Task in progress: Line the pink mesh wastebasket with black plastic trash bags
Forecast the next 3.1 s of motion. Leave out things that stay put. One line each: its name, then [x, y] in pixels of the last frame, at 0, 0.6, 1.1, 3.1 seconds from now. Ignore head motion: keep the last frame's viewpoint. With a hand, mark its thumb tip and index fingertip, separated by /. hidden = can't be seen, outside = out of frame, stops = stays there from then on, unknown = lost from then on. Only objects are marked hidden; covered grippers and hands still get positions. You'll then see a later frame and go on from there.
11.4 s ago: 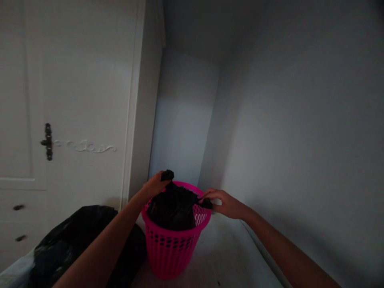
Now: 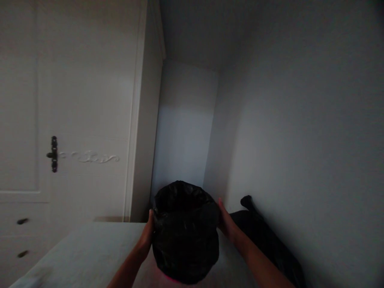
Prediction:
left hand: [153, 208]/[165, 211] [155, 217]/[156, 203] [188, 234]/[193, 225] unknown
right hand: [220, 197]/[206, 202] [220, 223]/[215, 207] [203, 189]/[204, 187] unknown

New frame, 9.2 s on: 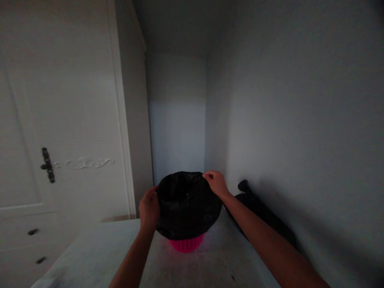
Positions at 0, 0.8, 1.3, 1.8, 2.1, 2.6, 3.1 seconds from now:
wide open black trash bag: [187, 206] [189, 209] [191, 212] [187, 200] [185, 196] stops
left hand: [155, 192]/[158, 187] [168, 206]/[165, 194] [172, 196]/[172, 199] [163, 183]/[164, 190] [161, 179]/[162, 188] [175, 203]/[169, 184] [164, 188]/[161, 182]
right hand: [203, 174]/[201, 177] [207, 175]/[207, 174] [209, 185]/[209, 185] [206, 170]/[204, 172] [203, 164]/[201, 165] [194, 172]/[196, 165] [205, 173]/[203, 173]

